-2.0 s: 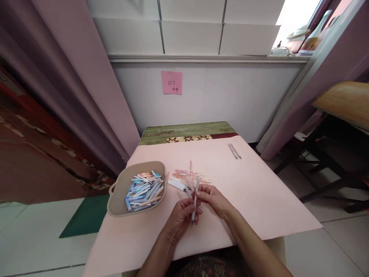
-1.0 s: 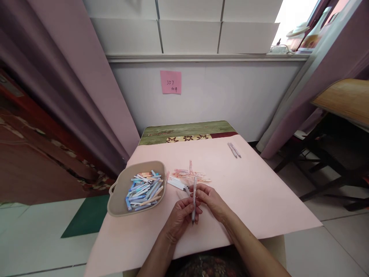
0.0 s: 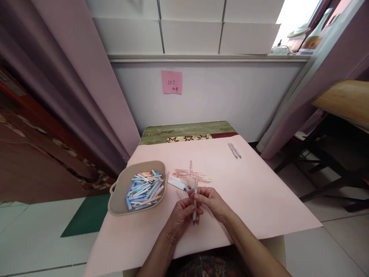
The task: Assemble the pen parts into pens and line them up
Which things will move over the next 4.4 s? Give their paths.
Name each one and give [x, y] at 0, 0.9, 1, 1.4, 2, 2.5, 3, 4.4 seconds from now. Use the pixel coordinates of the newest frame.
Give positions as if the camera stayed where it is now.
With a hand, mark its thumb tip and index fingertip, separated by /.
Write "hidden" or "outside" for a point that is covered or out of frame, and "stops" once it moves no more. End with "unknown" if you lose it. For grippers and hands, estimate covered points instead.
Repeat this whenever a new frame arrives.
assembled grey-pink pen: [195, 200] [195, 200] [195, 200] [194, 199] [193, 198] [193, 199] [181, 194] [230, 148]
left hand: [197, 205]/[200, 206] [196, 204]/[200, 206] [196, 204]/[199, 206] [195, 203]/[198, 205] [195, 203]/[198, 204] [194, 204]/[197, 204] [186, 199]/[185, 193] [189, 194]/[190, 189]
right hand: [195, 197]/[193, 199] [195, 195]/[192, 196] [195, 196]/[193, 196] [194, 197]/[193, 198] [195, 195]/[192, 199] [192, 196]/[194, 200] [190, 206]/[191, 201] [235, 154]/[235, 155]

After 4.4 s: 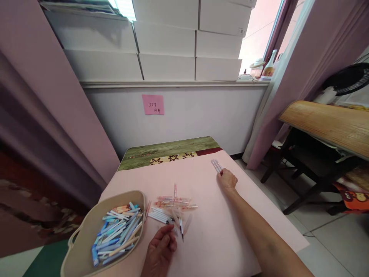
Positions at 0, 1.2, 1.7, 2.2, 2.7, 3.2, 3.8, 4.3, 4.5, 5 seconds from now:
white ink refill: hidden hidden hidden [156, 220] [166, 235] [159, 236] [162, 237] [156, 218] [157, 209] [161, 207]
translucent grey front pen barrel: hidden hidden hidden hidden hidden hidden [173, 220] [178, 220] [178, 223] [182, 223]
left hand: [171, 236]/[172, 227] [169, 223]/[167, 209] [161, 235]/[162, 229] [159, 237]/[162, 238] [170, 240]/[171, 245] [166, 241]/[165, 243] [166, 243]/[165, 247] [161, 223]/[161, 223] [163, 210]/[164, 211] [167, 210]/[166, 210]
right hand: [221, 174]/[222, 174] [180, 221]/[181, 205] [176, 219]/[173, 221] [168, 223]/[168, 223] [180, 243]/[179, 245] [193, 210]/[191, 208] [176, 224]/[178, 225] [184, 226]/[181, 220] [183, 230]/[181, 225] [186, 229]/[184, 225]

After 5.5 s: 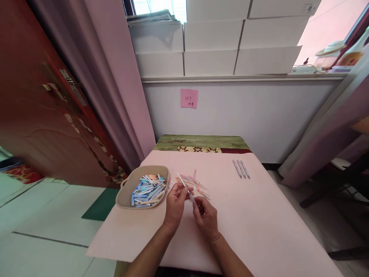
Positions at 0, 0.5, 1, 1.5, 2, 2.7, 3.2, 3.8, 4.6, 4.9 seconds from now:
white ink refill: [184, 184] [183, 194] [179, 200] [176, 204] [182, 219] [182, 215] [182, 215] [183, 213] [183, 212] [184, 209]
translucent grey front pen barrel: [193, 199] [188, 199] [179, 209] [176, 212] [180, 225] [180, 223] [181, 222] [181, 220] [181, 218] [181, 216]
translucent pink rear pen barrel: hidden hidden hidden hidden hidden hidden hidden [188, 179] [188, 184] [203, 192]
left hand: [188, 188]/[188, 188] [189, 200]/[190, 197] [179, 206]/[183, 203] [175, 212]/[179, 210] [180, 230]/[183, 226] [181, 225]/[184, 223] [180, 226]/[184, 223] [181, 225]/[183, 222] [182, 221]/[184, 219] [182, 215]/[184, 215]
right hand: [195, 205]/[194, 201] [194, 205]/[193, 199] [217, 189]/[217, 186] [205, 204]/[201, 200] [204, 201]/[200, 200] [189, 182]/[188, 181] [192, 185]/[189, 186] [189, 179]/[190, 179] [188, 184]/[189, 185] [202, 194]/[203, 192]

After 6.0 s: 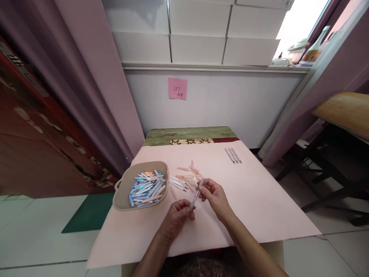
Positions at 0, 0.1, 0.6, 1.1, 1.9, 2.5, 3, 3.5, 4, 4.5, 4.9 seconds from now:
white ink refill: [193, 201] [193, 201] [192, 203] [192, 202] [192, 202] [193, 204] [193, 202] [192, 204] [188, 199] [187, 196] [224, 157]
translucent grey front pen barrel: [191, 205] [191, 207] [191, 209] [191, 208] [191, 209] [191, 211] [191, 209] [192, 211] [191, 203] [190, 201] [226, 161]
translucent pink rear pen barrel: [199, 188] [198, 189] [195, 188] [195, 188] [195, 188] [197, 190] [196, 189] [194, 191] [180, 191] [181, 188] [220, 152]
left hand: [192, 208]/[194, 209] [191, 208]/[194, 209] [191, 208]/[195, 209] [191, 207]/[195, 209] [191, 208]/[195, 209] [192, 209]/[195, 210] [192, 209]/[195, 210] [193, 211]/[195, 212] [189, 204]/[190, 199] [191, 204]/[190, 199] [192, 202]/[193, 198]
right hand: [200, 186]/[199, 186] [198, 188]/[197, 188] [193, 197]/[194, 198] [193, 197]/[190, 194] [194, 196]/[190, 197] [192, 200]/[192, 198] [193, 198]/[191, 196] [192, 199]/[195, 203] [193, 201]/[196, 202] [194, 207]/[193, 206] [230, 162]/[229, 163]

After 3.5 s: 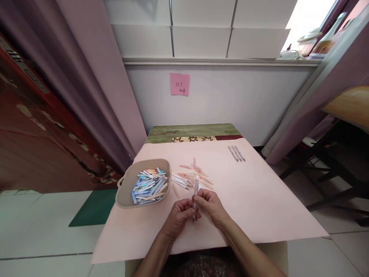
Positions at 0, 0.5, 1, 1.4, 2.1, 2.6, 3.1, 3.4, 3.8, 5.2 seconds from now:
white ink refill: [195, 202] [190, 197] [189, 195] [227, 156] [230, 152] stops
translucent grey front pen barrel: [194, 210] [193, 202] [192, 200] [229, 160] [232, 155] [234, 158] stops
translucent pink rear pen barrel: [197, 189] [182, 189] [183, 187] [223, 150] [228, 148] stops
white ink refill: hidden hidden hidden hidden hidden [180, 182] [179, 183] [184, 185] [192, 197] [216, 189]
left hand: [196, 210]/[197, 210] [191, 202]/[192, 197] [194, 203]/[193, 197] [195, 200]/[196, 196] [195, 200]/[197, 197] [200, 209]/[201, 215] [198, 208]/[198, 220] [195, 205]/[195, 215] [194, 203]/[195, 204] [181, 198]/[183, 193]
right hand: [195, 198]/[198, 202] [196, 199]/[199, 201] [197, 206]/[196, 204] [233, 160]/[232, 161] [234, 157]/[235, 158] [208, 176]/[207, 179] [185, 187]/[186, 188] [192, 190]/[192, 191] [200, 208]/[199, 210] [214, 193]/[213, 192]

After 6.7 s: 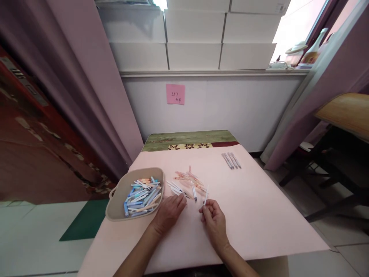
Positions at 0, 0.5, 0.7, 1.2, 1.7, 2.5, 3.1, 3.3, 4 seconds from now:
white ink refill: [206, 199] [206, 202] [207, 197] [208, 196] [210, 202] [209, 203] [186, 199] [179, 204] [177, 202]
white ink refill: [176, 192] [186, 208] [188, 210] [177, 187] stops
left hand: [181, 204]/[188, 201] [180, 202]/[180, 200] [183, 198]/[183, 198] [184, 191]/[184, 186] [168, 212]/[176, 202] [177, 202]/[185, 193] [184, 208]/[185, 206] [184, 207]/[185, 210] [181, 202]/[180, 208]
right hand: [204, 206]/[204, 206] [206, 204]/[205, 208] [206, 203]/[205, 207] [208, 202]/[206, 206] [211, 202]/[209, 206] [210, 203]/[208, 208] [191, 207]/[191, 211] [186, 210]/[186, 215] [207, 188]/[206, 190]

